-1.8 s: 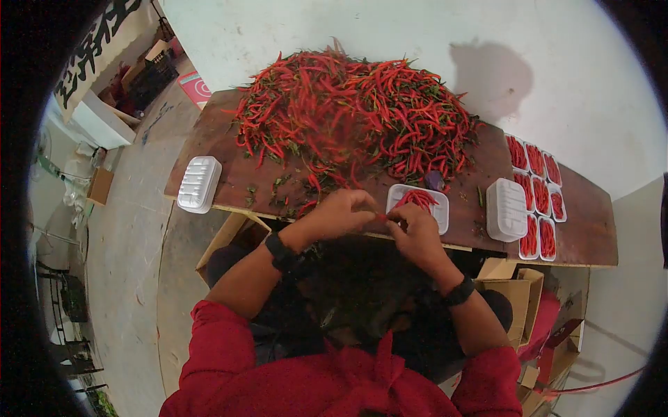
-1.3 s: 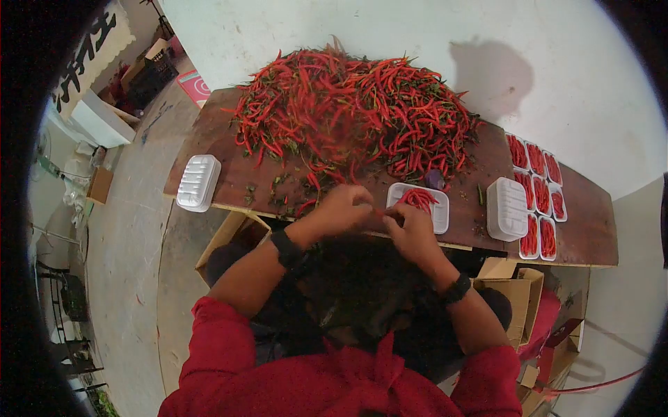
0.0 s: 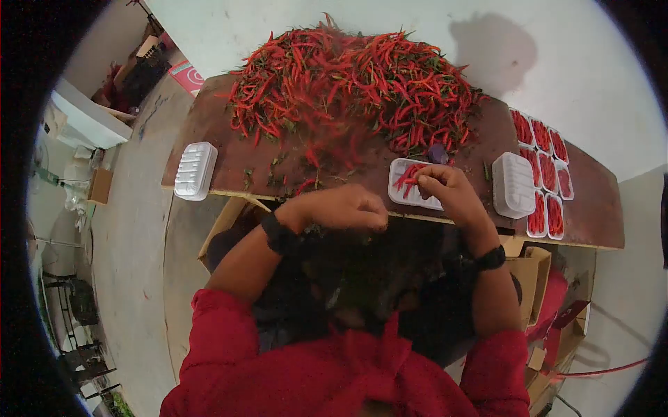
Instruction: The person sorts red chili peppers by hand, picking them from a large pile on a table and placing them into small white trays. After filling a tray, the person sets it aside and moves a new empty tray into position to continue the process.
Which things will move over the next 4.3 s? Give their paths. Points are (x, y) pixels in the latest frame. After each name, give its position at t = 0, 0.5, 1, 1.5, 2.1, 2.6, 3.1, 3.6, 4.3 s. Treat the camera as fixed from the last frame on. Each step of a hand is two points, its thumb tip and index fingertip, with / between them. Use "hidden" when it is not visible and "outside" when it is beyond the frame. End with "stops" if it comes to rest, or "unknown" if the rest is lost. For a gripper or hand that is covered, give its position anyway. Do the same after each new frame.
left hand: (381, 229)/(382, 228) (384, 197)/(378, 196) (398, 191)/(397, 189) (396, 185)/(393, 182) (388, 190)/(385, 186) (387, 193)/(385, 188) (387, 192)/(384, 189) (363, 249)/(362, 246) (351, 251)/(352, 244)
right hand: (417, 183)/(412, 190) (398, 204)/(396, 198) (403, 201)/(398, 199) (445, 178)/(448, 170) (436, 178)/(438, 172) (432, 178)/(437, 174) (432, 179)/(436, 173) (479, 166)/(483, 163) (490, 168)/(493, 165)

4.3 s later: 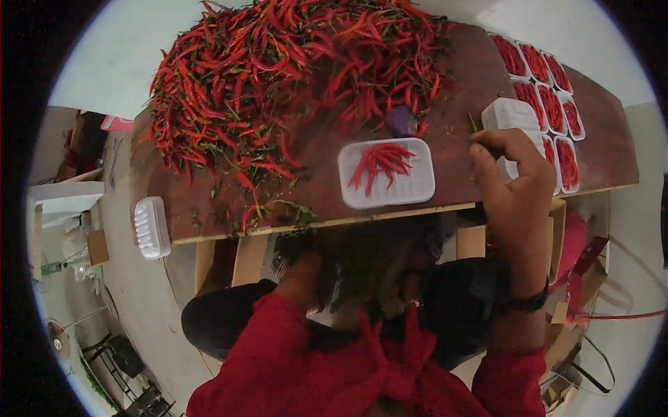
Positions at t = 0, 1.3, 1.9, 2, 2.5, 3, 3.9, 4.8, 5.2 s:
left hand: (340, 237)/(341, 228) (375, 258)/(375, 248) (365, 218)/(367, 207) (364, 216)/(365, 203) (367, 223)/(367, 211) (366, 226)/(364, 213) (375, 216)/(375, 209) (370, 189)/(365, 182) (376, 168)/(362, 159)
right hand: (478, 151)/(483, 143) (398, 253)/(400, 238) (369, 212)/(370, 201) (368, 211)/(370, 200) (377, 216)/(378, 205) (379, 250)/(386, 244) (387, 217)/(387, 206) (400, 194)/(400, 187) (416, 196)/(414, 188)

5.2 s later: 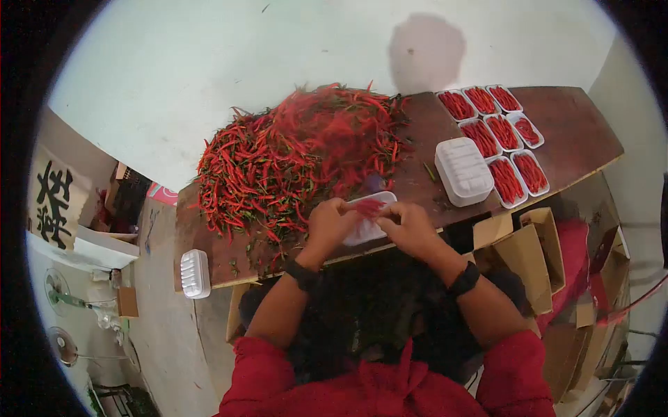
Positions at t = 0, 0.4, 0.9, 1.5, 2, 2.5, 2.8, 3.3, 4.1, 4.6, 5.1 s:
left hand: (357, 213)/(349, 211) (359, 212)/(348, 213) (357, 210)/(348, 213) (365, 224)/(352, 221) (365, 222)/(357, 218) (326, 217)/(325, 214) (252, 223)/(258, 216) (272, 227)/(269, 220) (333, 295)/(331, 284) (317, 274)/(316, 263) (316, 271)/(312, 261)
right hand: (379, 221)/(380, 219) (384, 218)/(387, 213) (385, 216)/(388, 212) (383, 217)/(386, 213) (382, 219)/(385, 215) (383, 218)/(386, 212) (371, 226)/(376, 220) (342, 242)/(347, 235) (330, 261)/(332, 264) (331, 271)/(332, 264) (327, 267)/(327, 263)

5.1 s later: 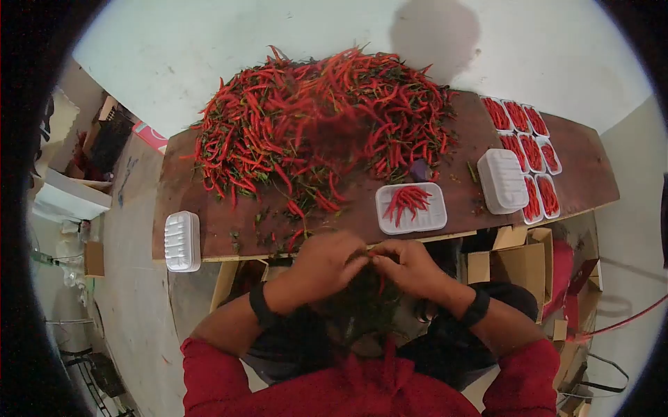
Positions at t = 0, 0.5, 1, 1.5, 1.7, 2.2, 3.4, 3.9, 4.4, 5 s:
white tray of red chilies: (410, 208) (410, 208) (410, 208) (410, 208) (410, 208) (406, 206) (461, 159) (562, 174) (563, 201) (564, 196)
red chili pepper: (378, 269) (381, 272) (378, 255) (373, 239) (358, 225) (358, 222) (364, 230) stops
left hand: (363, 262)/(360, 250) (370, 272)/(369, 262) (351, 247)/(349, 228) (366, 261)/(365, 247) (352, 243)/(351, 231) (353, 239)/(349, 226) (356, 239)/(353, 227) (356, 237)/(353, 224) stops
right hand: (375, 259)/(371, 253) (389, 269)/(384, 264) (381, 253)/(379, 247) (383, 247)/(382, 240) (429, 214)/(430, 207) (441, 206)/(445, 203) (490, 180)/(487, 183) (569, 198)/(568, 196) (560, 220)/(559, 221) (563, 215)/(561, 216)

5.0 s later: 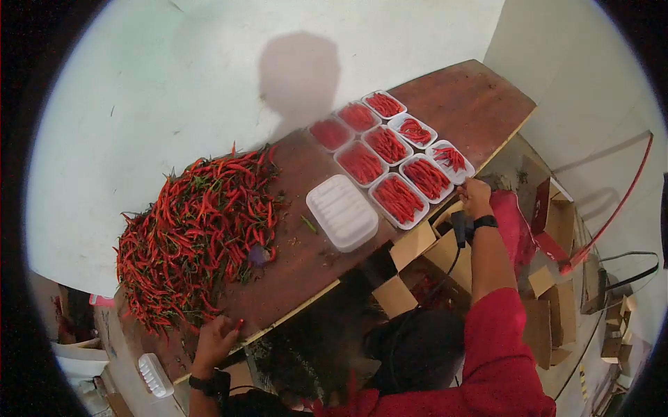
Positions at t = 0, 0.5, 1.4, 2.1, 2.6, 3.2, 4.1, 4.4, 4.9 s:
empty white plastic tray: (342, 211) (342, 211) (339, 208) (275, 243) (230, 325) (229, 321) (233, 323) (235, 323) (240, 321)
empty white plastic tray: hidden hidden hidden hidden hidden hidden (220, 330) (219, 337) (213, 319)
left hand: (235, 333)/(229, 327) (237, 333)/(231, 325) (234, 338)/(229, 331) (228, 329)/(221, 321) (219, 352)/(225, 342) (220, 344)/(227, 341) (209, 334)/(213, 326) (216, 334)/(206, 316) (239, 334)/(219, 312)
right hand: (466, 178)/(464, 181) (392, 182)/(403, 173) (328, 213)/(354, 175) (266, 257)/(272, 225) (225, 336)/(232, 300) (223, 332)/(225, 303) (234, 335)/(231, 301) (226, 336)/(225, 310) (221, 324)/(223, 310)

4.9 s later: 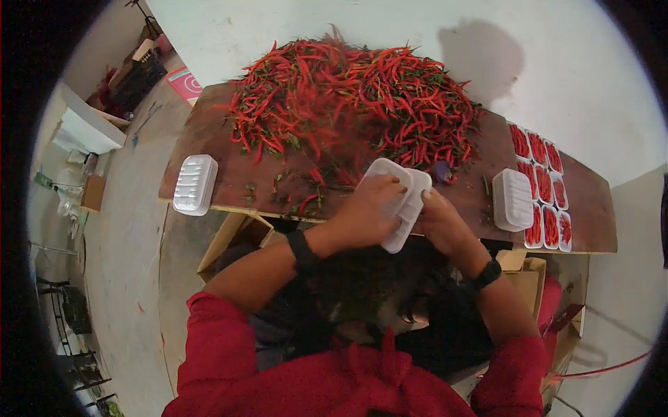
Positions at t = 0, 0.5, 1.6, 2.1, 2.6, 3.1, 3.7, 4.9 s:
empty white plastic tray: (384, 183) (352, 164) (265, 172) stops
red chili pepper: hidden hidden (318, 177) (322, 181) (380, 234) (392, 249) (393, 234) (396, 236)
left hand: (396, 217)/(398, 184) (358, 194)/(375, 184) (311, 200)/(310, 187) (308, 195)/(307, 188) (373, 235)/(376, 221) (385, 257)/(388, 244) (385, 241)/(384, 231) (392, 244)/(389, 240)
right hand: (416, 196)/(402, 185) (440, 194)/(431, 183) (446, 206)/(453, 200) (450, 207)/(461, 191) (389, 242)/(391, 238) (401, 257)/(402, 245) (399, 245)/(398, 236) (402, 246)/(402, 236)

